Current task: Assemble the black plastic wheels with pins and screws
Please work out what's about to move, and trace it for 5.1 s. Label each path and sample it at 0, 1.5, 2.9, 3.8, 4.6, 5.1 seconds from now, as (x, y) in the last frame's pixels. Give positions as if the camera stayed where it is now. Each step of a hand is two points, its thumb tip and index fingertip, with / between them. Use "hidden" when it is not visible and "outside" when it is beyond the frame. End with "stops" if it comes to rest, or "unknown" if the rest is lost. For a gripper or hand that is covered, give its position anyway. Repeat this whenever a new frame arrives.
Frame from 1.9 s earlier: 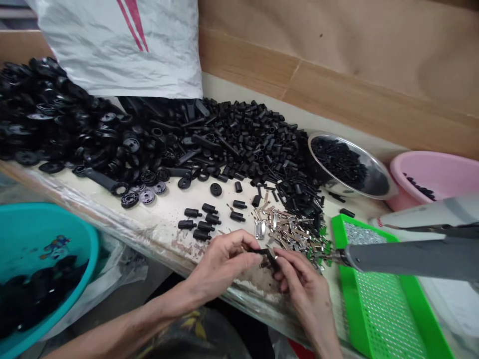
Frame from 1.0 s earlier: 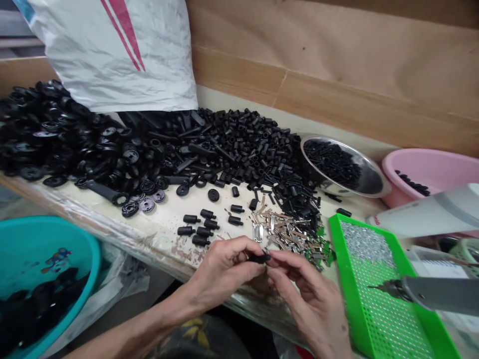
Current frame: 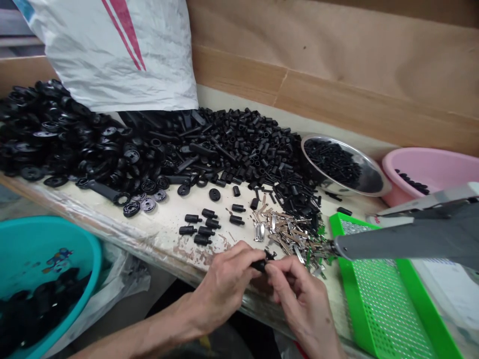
black plastic cylinder with stem: (258, 264) (262, 261) (257, 268) (265, 247) (257, 253) (251, 252)
black plastic wheel with metal pins: (269, 259) (270, 259) (271, 259) (280, 258) (276, 257) (271, 262)
left hand: (253, 269)/(270, 260) (256, 274)/(271, 273) (255, 271)/(265, 265) (272, 259)/(269, 246) (264, 267)/(261, 252) (259, 263)/(255, 251)
right hand: (270, 268)/(267, 276) (269, 268)/(272, 291) (283, 268)/(272, 288) (280, 264)/(284, 249) (278, 267)/(283, 255) (280, 260)/(274, 254)

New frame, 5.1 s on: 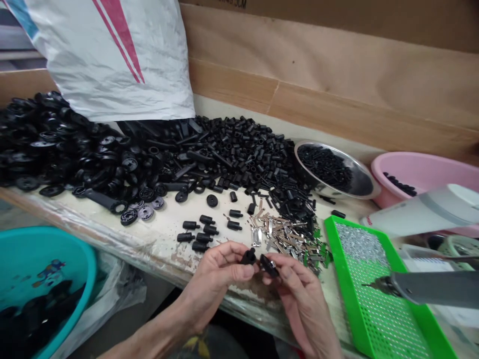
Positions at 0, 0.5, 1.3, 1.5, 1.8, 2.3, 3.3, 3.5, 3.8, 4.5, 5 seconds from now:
black plastic cylinder with stem: (249, 257) (249, 251) (243, 244) (248, 250) (250, 252) (262, 271) (248, 261) (248, 261) (247, 269) (244, 279) (239, 291)
black plastic wheel with metal pins: (269, 266) (266, 262) (271, 260) (282, 259) (274, 263) (294, 261) (270, 257) (276, 256) (272, 260) (251, 269) (259, 268)
left hand: (256, 268)/(252, 256) (256, 262)/(253, 248) (248, 255)/(247, 244) (253, 260)/(250, 245) (256, 265)/(255, 252) (262, 279)/(268, 273) (256, 270)/(254, 257) (248, 271)/(255, 259) (243, 273)/(261, 263) (246, 275)/(260, 275) (247, 277)/(253, 282)
right hand: (277, 264)/(271, 259) (273, 266)/(269, 263) (279, 267)/(277, 265) (291, 266)/(288, 263) (289, 270)/(283, 263) (301, 257)/(298, 257) (281, 259)/(276, 256) (288, 258)/(282, 254) (284, 260)/(277, 259) (262, 271)/(253, 270) (264, 260)/(260, 260)

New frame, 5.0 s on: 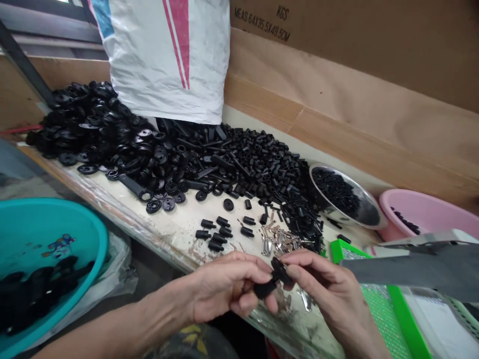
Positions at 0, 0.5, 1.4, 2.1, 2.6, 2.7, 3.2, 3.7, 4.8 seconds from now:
black plastic cylinder with stem: (264, 289) (271, 292) (276, 297) (284, 298) (283, 294) (283, 294) (280, 292) (282, 291) (286, 277)
black plastic wheel with metal pins: (281, 272) (286, 276) (289, 285) (294, 288) (295, 286) (294, 284) (292, 286) (293, 287) (294, 278)
left hand: (272, 278)/(276, 283) (276, 281)/(280, 286) (285, 286)/(287, 295) (291, 293)/(283, 288) (288, 280)/(283, 278) (289, 281)/(281, 278) (286, 277)/(277, 281) (283, 284)/(285, 289) (292, 276)/(287, 275)
right hand: (287, 266)/(282, 265) (293, 272)/(287, 269) (295, 290)/(296, 270) (299, 296)/(296, 275) (300, 293)/(296, 271) (299, 291)/(296, 270) (296, 294)/(294, 271) (301, 294)/(304, 265) (299, 286)/(299, 268)

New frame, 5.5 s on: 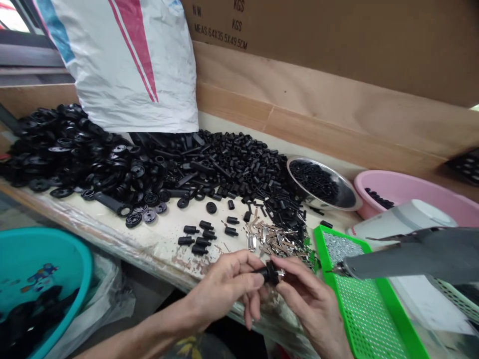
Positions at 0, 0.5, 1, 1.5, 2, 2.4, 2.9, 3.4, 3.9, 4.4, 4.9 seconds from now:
black plastic cylinder with stem: (263, 274) (272, 282) (267, 287) (274, 334) (277, 300) (272, 294) (261, 284) (257, 278) (263, 290) (268, 294) (268, 278)
black plastic wheel with metal pins: (272, 273) (280, 279) (278, 282) (289, 320) (286, 294) (288, 293) (270, 279) (263, 274) (272, 281) (277, 283) (276, 276)
left hand: (267, 276)/(267, 276) (275, 276)/(276, 287) (274, 277)/(277, 295) (280, 319)/(271, 317) (278, 295)/(276, 305) (280, 304)/(279, 294) (265, 279)/(269, 282) (262, 282)/(263, 282) (267, 282)/(268, 296) (270, 279)/(270, 293) (277, 285)/(275, 293)
right hand: (278, 283)/(275, 262) (282, 285)/(279, 266) (282, 291)/(278, 270) (296, 333)/(288, 306) (292, 307)/(287, 282) (293, 302)/(290, 277) (278, 284)/(270, 263) (271, 278)/(264, 258) (277, 290)/(269, 270) (284, 291)/(277, 274) (280, 281)/(272, 260)

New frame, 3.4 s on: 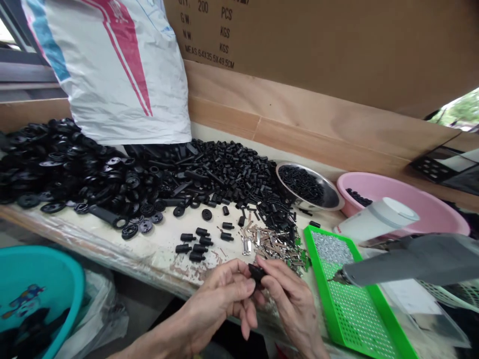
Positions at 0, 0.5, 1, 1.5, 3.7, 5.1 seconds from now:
black plastic cylinder with stem: (251, 278) (257, 288) (262, 292) (261, 276) hidden (236, 262)
black plastic wheel with metal pins: (257, 274) (265, 279) (270, 281) (268, 274) (290, 283) (248, 249)
left hand: (256, 281)/(257, 281) (260, 280)/(262, 294) (263, 277)/(264, 290) (269, 282)/(268, 290) unknown
right hand: (264, 277)/(257, 259) (270, 287)/(262, 269) (276, 288)/(270, 273) (273, 278)/(264, 260) (284, 289)/(284, 275) (251, 255)/(249, 245)

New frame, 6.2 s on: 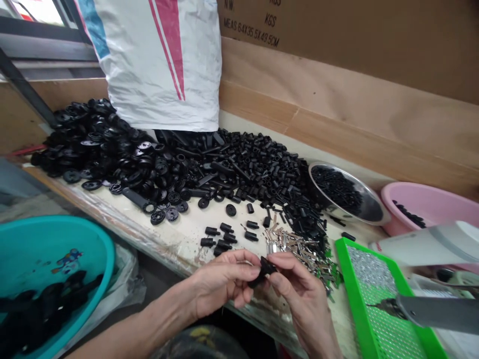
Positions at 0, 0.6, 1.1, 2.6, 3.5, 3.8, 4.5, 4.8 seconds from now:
black plastic cylinder with stem: (256, 279) (259, 281) (265, 280) (271, 275) (260, 261) (261, 262) (260, 264) (271, 267)
black plastic wheel with metal pins: (267, 267) (272, 270) (276, 272) (282, 271) (267, 260) (267, 263) (268, 260) (282, 265)
left hand: (263, 273)/(258, 268) (265, 278)/(264, 269) (273, 277)/(269, 267) (275, 271)/(273, 267) (268, 260)/(270, 255) (265, 258)/(269, 258) (265, 251)/(268, 256) (278, 274)/(280, 262)
right hand: (273, 273)/(270, 264) (276, 276)/(275, 264) (278, 280)/(273, 261) (282, 285)/(282, 263) (272, 272)/(266, 254) (278, 268)/(267, 262) (275, 270)/(271, 261) (286, 275)/(290, 268)

